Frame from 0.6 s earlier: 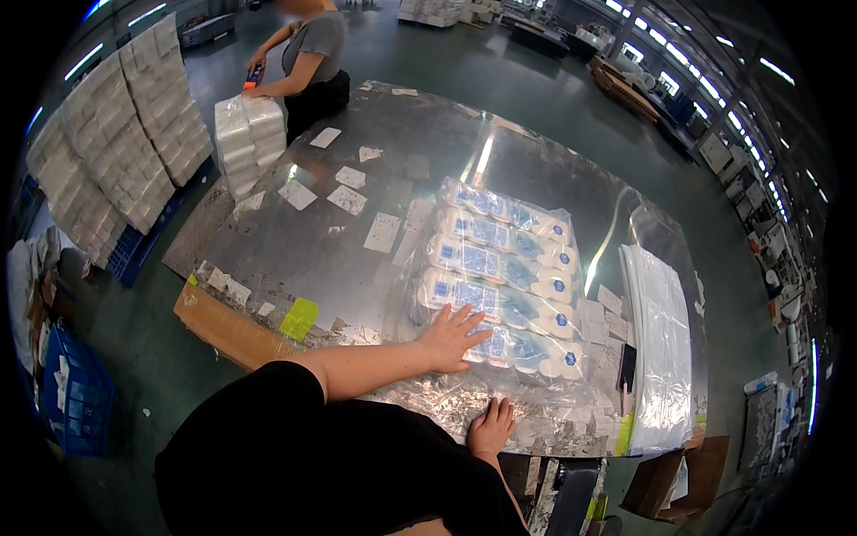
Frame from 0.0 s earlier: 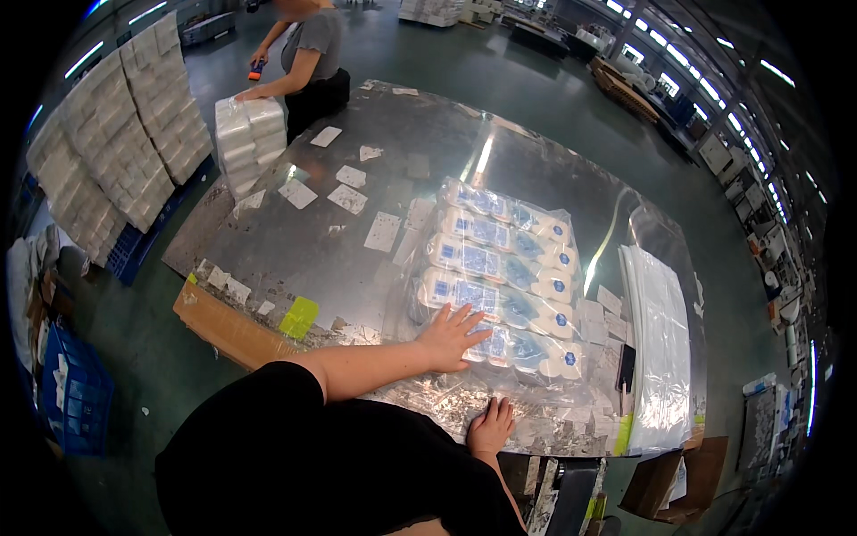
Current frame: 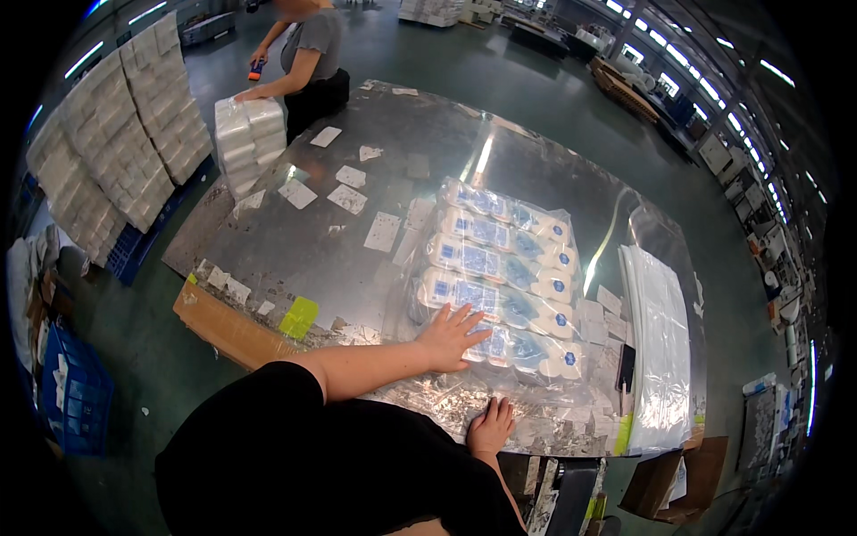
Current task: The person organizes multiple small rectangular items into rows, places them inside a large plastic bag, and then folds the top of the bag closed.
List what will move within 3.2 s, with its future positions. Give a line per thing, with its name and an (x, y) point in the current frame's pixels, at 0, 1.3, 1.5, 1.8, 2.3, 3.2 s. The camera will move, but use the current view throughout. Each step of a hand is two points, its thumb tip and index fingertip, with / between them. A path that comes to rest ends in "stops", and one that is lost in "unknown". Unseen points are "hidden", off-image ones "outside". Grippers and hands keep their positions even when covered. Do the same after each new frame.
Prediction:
clear plastic bag of tissue roll packs: (501, 284) (503, 286) (496, 288) (497, 284) (482, 278) (492, 286)
right hand: (482, 416)/(494, 400) (506, 417)/(517, 404) (548, 413)/(571, 406) (542, 369)/(570, 362) (513, 350)/(527, 342) (540, 424)/(537, 428)

